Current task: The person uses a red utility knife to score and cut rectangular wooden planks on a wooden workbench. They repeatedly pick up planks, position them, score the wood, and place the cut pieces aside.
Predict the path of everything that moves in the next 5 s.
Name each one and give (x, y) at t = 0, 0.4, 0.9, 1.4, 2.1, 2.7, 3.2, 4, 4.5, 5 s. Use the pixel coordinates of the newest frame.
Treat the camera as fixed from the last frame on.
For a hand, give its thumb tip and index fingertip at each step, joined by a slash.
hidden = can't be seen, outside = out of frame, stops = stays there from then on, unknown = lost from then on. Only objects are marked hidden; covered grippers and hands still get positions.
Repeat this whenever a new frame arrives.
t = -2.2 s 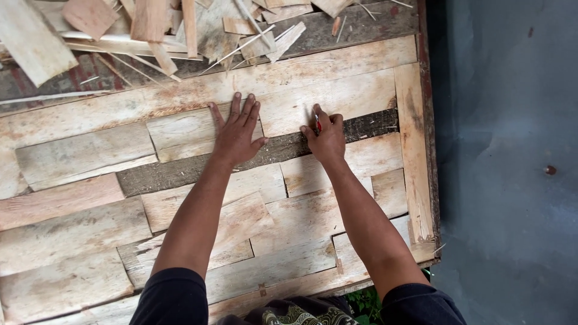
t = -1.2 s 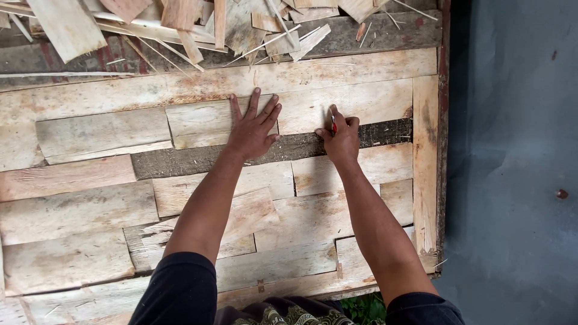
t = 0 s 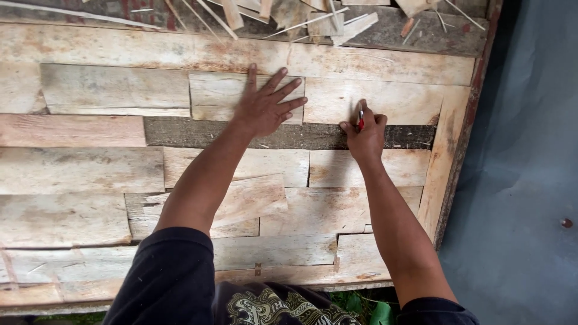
red utility knife: (360, 121) (362, 120) (362, 121) (344, 129) (330, 121) (336, 122) (353, 122) (375, 125) (293, 132) (295, 130)
left hand: (293, 114)/(306, 99) (293, 115)/(304, 99) (282, 116)/(303, 99) (267, 104)/(295, 103) (270, 109)/(293, 101) (266, 107)/(291, 102) (268, 107)/(292, 102) (267, 107)/(291, 100) (264, 107)/(291, 99) (269, 110)/(291, 100)
right hand: (342, 123)/(363, 103) (346, 122)/(367, 103) (347, 123)/(365, 101) (300, 124)/(302, 121) (287, 121)/(279, 113) (291, 125)/(288, 116) (308, 125)/(304, 115) (327, 126)/(325, 117) (294, 138)/(294, 122) (296, 131)/(295, 122)

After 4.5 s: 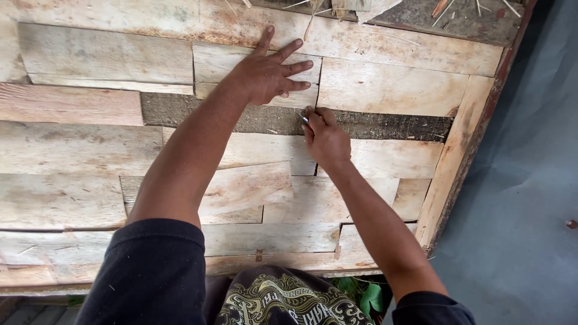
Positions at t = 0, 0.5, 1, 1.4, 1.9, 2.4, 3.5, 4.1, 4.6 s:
red utility knife: (307, 122) (309, 119) (309, 121) (310, 123) (312, 117) (310, 114) (299, 113) (282, 102) (284, 99)
left hand: (277, 93)/(308, 86) (283, 96)/(307, 87) (280, 94)/(306, 87) (280, 95)/(307, 87) (280, 94)/(307, 87) (280, 94)/(308, 87) (207, 86)/(222, 65) stops
right hand: (307, 127)/(308, 111) (310, 121)/(310, 112) (311, 119)/(310, 109) (313, 120)/(310, 111) (311, 117)/(311, 110) (309, 118)/(313, 119) (238, 108)/(242, 101) (231, 103)/(222, 87) (230, 101)/(223, 87)

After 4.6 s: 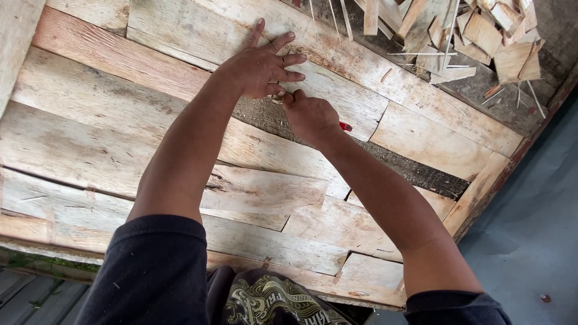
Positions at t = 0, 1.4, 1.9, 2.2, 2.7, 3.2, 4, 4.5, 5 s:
red utility knife: (343, 126) (372, 138) (380, 142) (393, 147) (412, 155) (426, 164) (362, 142) (364, 165) (366, 188)
thin wood sliver: hidden hidden hidden hidden hidden hidden hidden (311, 120) (343, 146)
right hand: (294, 113)/(290, 98) (322, 124)/(319, 114) (326, 125)/(328, 117) (347, 135)/(338, 118) (361, 140)/(361, 127) (383, 150)/(377, 138) (351, 148)/(357, 141) (341, 156)/(345, 154) (353, 183)/(352, 182)

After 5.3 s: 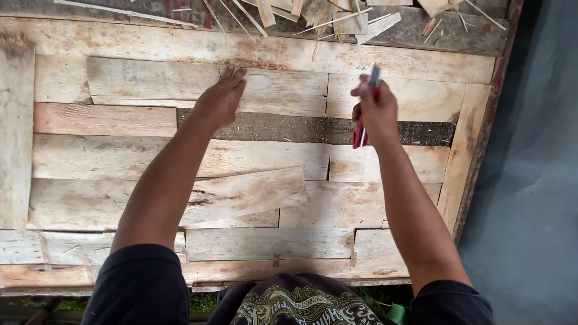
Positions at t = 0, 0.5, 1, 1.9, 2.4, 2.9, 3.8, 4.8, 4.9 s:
red utility knife: (368, 107) (330, 109) (331, 110) (333, 109) (332, 108) (356, 128) (317, 230) (304, 240) (295, 241)
short plank with dark knot: (242, 194) (242, 194) (242, 194) (242, 194) (242, 194) (242, 194) (244, 210) (223, 253) (213, 256)
left hand: (234, 105)/(243, 83) (278, 113)/(273, 83) (279, 113)/(273, 83) (222, 117)/(213, 97) (221, 117)/(211, 95) (230, 143)/(219, 121) (178, 219)/(159, 209) (158, 280)/(150, 265) (150, 286)/(141, 273)
right hand: (363, 85)/(361, 79) (321, 111)/(325, 93) (320, 113)/(324, 96) (321, 113)/(327, 94) (319, 112)/(326, 93) (344, 130)/(350, 117) (310, 214)/(318, 210) (292, 227)/(296, 217) (282, 227)/(286, 217)

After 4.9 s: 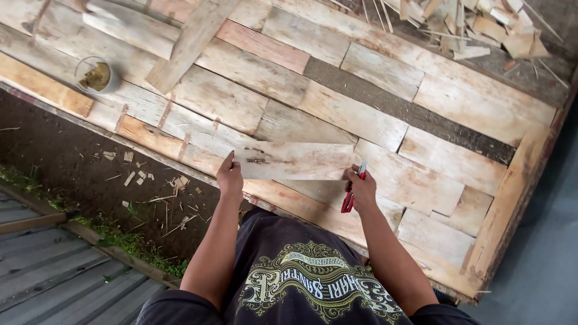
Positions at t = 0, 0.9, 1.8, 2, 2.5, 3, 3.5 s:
red utility knife: (353, 189) (224, 125) (226, 126) (238, 138) (301, 176) (312, 189) (314, 184)
short plank with dark knot: (294, 161) (211, 135) stops
long pale wooden plank: (192, 38) (206, 38) (265, 42) (288, 62) (319, 147) (331, 164) (337, 161)
left hand: (237, 163)/(232, 154) (168, 95)/(155, 99) (204, 114)/(203, 105) (212, 119)/(212, 112) (241, 130)/(243, 123) (267, 142)/(265, 136) (269, 137)/(270, 134)
right hand: (350, 170)/(353, 167) (214, 110)/(218, 111) (217, 109)/(226, 109) (227, 122)/(235, 124) (307, 156)/(309, 161) (322, 170)/(324, 178) (325, 166)/(325, 174)

